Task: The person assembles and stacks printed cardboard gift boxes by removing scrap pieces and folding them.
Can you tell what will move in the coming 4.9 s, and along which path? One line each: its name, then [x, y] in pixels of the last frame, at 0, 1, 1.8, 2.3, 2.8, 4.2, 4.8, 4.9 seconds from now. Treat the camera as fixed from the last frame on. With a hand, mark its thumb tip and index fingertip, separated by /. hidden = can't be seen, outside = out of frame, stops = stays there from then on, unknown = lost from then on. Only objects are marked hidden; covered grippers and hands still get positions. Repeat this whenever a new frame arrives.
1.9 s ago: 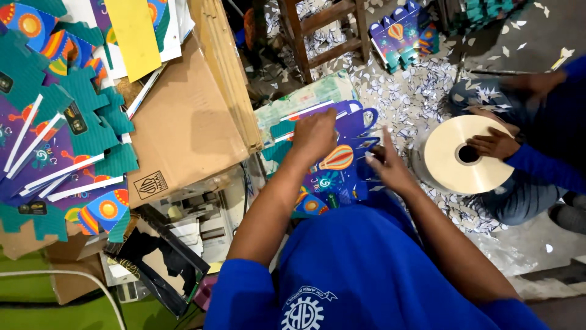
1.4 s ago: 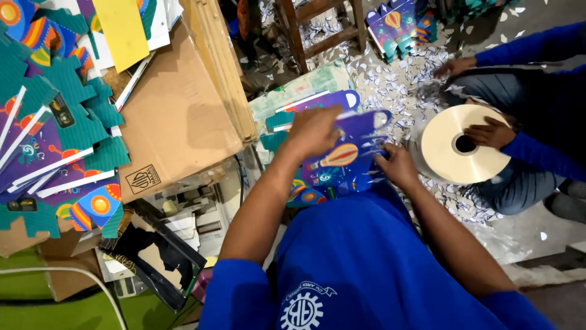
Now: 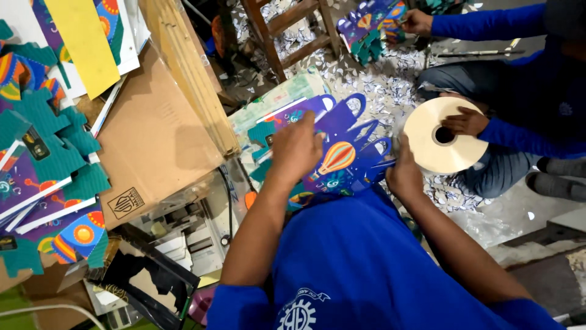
purple balloon-print cardboard box blanks: [331, 167] [332, 166] [342, 173] [350, 176] [355, 175] [32, 148] stops
purple balloon-print cardboard box blanks: [293, 124] [293, 124] [293, 124] [293, 124] [293, 124] [293, 124] [314, 152] [313, 151]
left hand: [322, 134]/[311, 121] [323, 145]/[313, 135] [336, 152]/[328, 143] [340, 160]/[333, 150] [343, 171]/[337, 162] [281, 126]/[273, 113] [316, 126]/[311, 112] [317, 126]/[312, 112]
right hand: [390, 162]/[401, 135] [375, 148]/[374, 149] [379, 159]/[378, 156] [403, 137]/[402, 138] [389, 147]/[381, 143] [377, 161]/[374, 151] [364, 154]/[368, 129] [360, 158]/[364, 133]

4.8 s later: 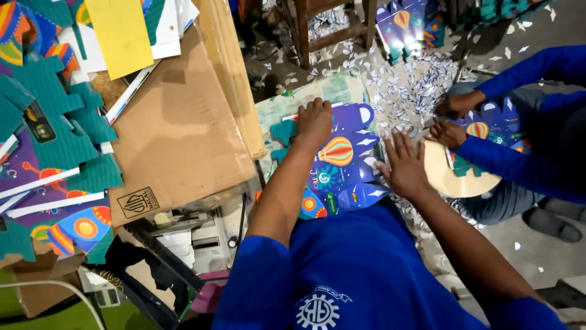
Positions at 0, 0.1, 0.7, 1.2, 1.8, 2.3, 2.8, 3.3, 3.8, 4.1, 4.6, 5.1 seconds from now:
purple balloon-print cardboard box blanks: [330, 162] [329, 162] [331, 165] [331, 166] [334, 173] [330, 174] [336, 175] [335, 177] [337, 183] [337, 177] [328, 174] [338, 176]
left hand: [328, 124]/[326, 109] [329, 125]/[326, 109] [328, 133]/[326, 111] [327, 127]/[326, 108] [343, 135]/[337, 116] [337, 131]/[329, 113] [350, 144]/[345, 134] [342, 143]/[336, 130] [347, 152]/[343, 137] [351, 154]/[344, 141] [335, 137]/[328, 120] [353, 146]/[345, 133]
right hand: [375, 165]/[384, 139] [369, 168]/[378, 143] [360, 178]/[370, 153] [365, 167]/[376, 143] [372, 122]/[377, 121] [366, 150]/[371, 139] [367, 147]/[366, 146] [380, 163]/[373, 147] [377, 153]/[369, 151] [373, 156]/[368, 146] [382, 166]/[373, 161] [376, 166]/[386, 151]

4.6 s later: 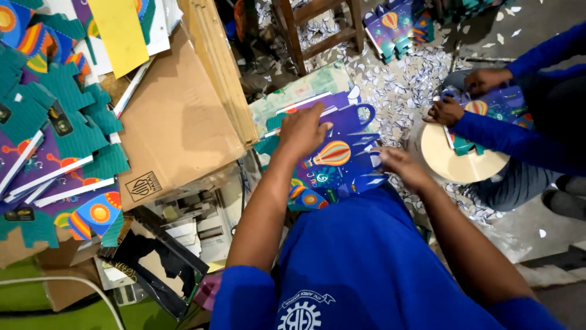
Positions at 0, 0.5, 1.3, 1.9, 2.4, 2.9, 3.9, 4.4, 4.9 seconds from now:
purple balloon-print cardboard box blanks: [328, 162] [338, 163] [344, 159] [349, 164] [347, 159] [231, 77] [46, 134] stops
purple balloon-print cardboard box blanks: [319, 106] [319, 106] [319, 106] [319, 106] [319, 106] [319, 106] [319, 106] [329, 148] [324, 147]
left hand: [330, 125]/[322, 110] [346, 130]/[337, 119] [350, 124]/[339, 111] [356, 130]/[346, 116] [346, 123]/[334, 112] [112, 142]/[96, 125] [154, 114]/[108, 112] [331, 116]/[326, 101] [296, 121]/[275, 111]
right hand: [384, 153]/[375, 150] [378, 155]/[387, 139] [393, 163]/[395, 156] [405, 172]/[399, 168] [410, 162]/[406, 154] [420, 158]/[416, 146] [408, 156]/[408, 152] [365, 122]/[371, 103] [359, 115]/[364, 97]

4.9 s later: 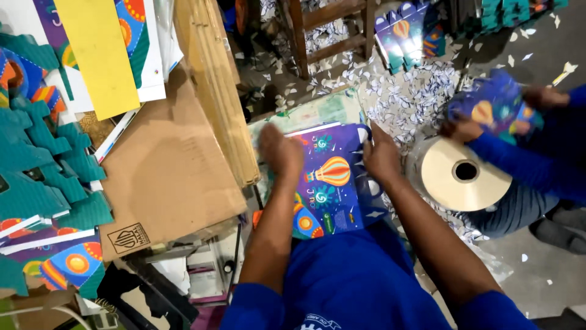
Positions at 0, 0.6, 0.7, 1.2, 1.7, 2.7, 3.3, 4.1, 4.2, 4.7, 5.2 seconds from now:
purple balloon-print cardboard box blanks: [328, 182] [331, 185] [331, 187] [332, 186] [332, 201] [336, 212] [337, 210] [335, 215] [340, 215] [337, 222] [341, 216]
left hand: [296, 139]/[274, 127] [314, 140]/[308, 121] [331, 145]/[326, 125] [335, 144]/[330, 126] [344, 159]/[332, 133] [349, 161]/[341, 142] [354, 170]/[345, 159] stops
right hand: [365, 141]/[371, 122] [361, 152]/[368, 131] [361, 153]/[368, 132] [362, 155]/[371, 131] [370, 148]/[373, 140] [389, 159]/[387, 142] [368, 171]/[373, 164] [372, 180]/[373, 170] [371, 173]/[373, 165] [381, 195]/[382, 175] [375, 180]/[378, 168]

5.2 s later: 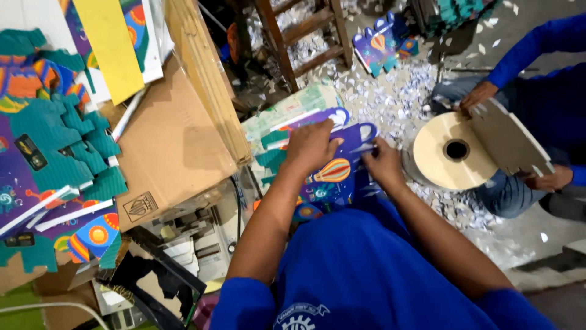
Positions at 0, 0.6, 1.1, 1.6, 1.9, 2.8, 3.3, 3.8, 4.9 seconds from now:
purple balloon-print cardboard box blanks: [330, 178] [324, 172] [330, 179] [334, 179] [336, 179] [329, 188] [327, 182] [333, 164] [355, 176]
left hand: [341, 143]/[330, 131] [330, 138]/[322, 119] [341, 151]/[332, 140] [345, 147]/[337, 135] [346, 146]/[337, 134] [338, 157]/[330, 143] [332, 148]/[321, 135] [321, 124]/[303, 113] [366, 157]/[356, 145]
right hand: [365, 157]/[367, 146] [375, 172]/[370, 160] [368, 168]/[372, 162] [374, 172]/[376, 160] [373, 169]/[381, 163] [375, 188]/[366, 183] [401, 165]/[394, 161] [397, 164]/[394, 159] [396, 171]/[395, 167]

